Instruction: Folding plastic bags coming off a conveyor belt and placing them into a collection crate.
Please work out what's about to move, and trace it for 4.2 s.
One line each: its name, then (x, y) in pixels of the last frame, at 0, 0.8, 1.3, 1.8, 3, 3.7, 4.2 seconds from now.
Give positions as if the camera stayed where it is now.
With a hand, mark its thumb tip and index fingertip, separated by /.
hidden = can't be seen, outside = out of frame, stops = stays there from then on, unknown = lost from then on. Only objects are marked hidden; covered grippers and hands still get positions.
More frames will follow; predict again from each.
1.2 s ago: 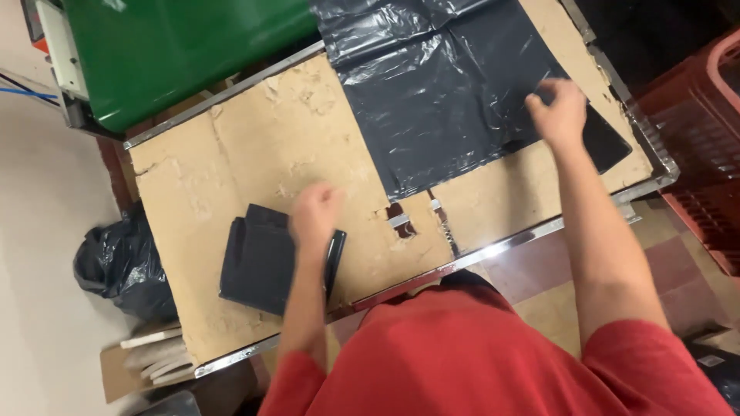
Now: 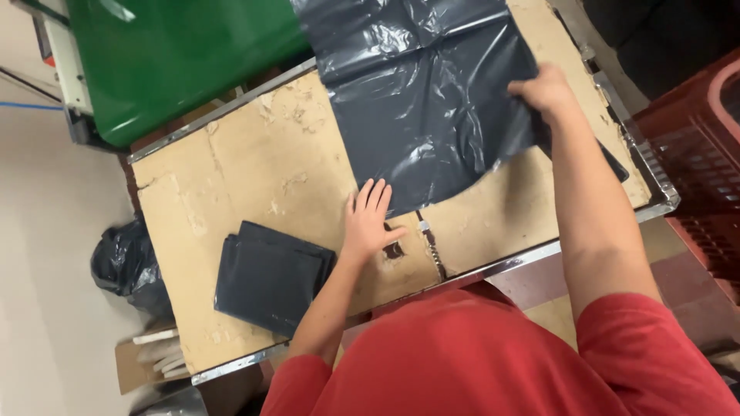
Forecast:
large black plastic bag: (416, 81) (435, 290) (431, 241) (423, 159) (422, 160) (413, 174) (421, 172)
left hand: (409, 227)/(389, 187) outside (340, 238)/(321, 215) (337, 138)/(329, 138) (373, 244)/(362, 268) (369, 282)/(363, 286) (442, 206)/(424, 173)
right hand: (509, 87)/(518, 80) (667, 284)/(661, 289) (616, 161)/(615, 156) (481, 77)/(491, 77) (496, 156)/(509, 142) (537, 207)/(550, 186) (473, 96)/(503, 65)

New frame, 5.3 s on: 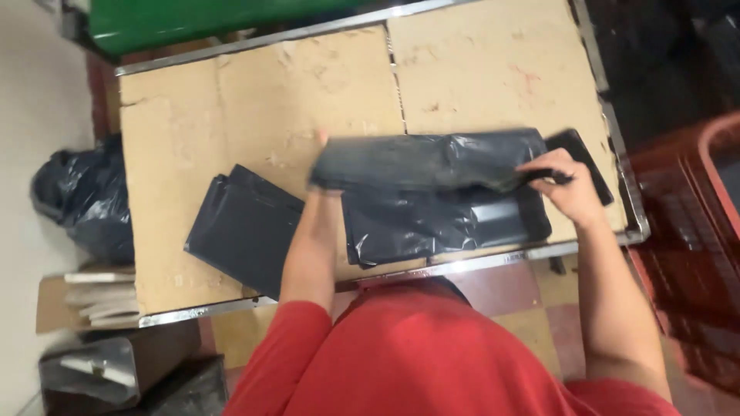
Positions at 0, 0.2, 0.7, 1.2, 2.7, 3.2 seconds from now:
large black plastic bag: (439, 194) (442, 195) (437, 191) (489, 202) (267, 213) (257, 224)
left hand: (365, 158)/(359, 148) (350, 142)/(361, 151) (385, 264)/(380, 254) (460, 151)/(444, 176) (203, 207)/(203, 206) (228, 204)/(211, 192)
right hand: (528, 178)/(521, 164) (527, 205)/(521, 205) (426, 269)/(415, 225) (507, 245)/(495, 250) (309, 218)/(327, 211) (289, 229)/(300, 210)

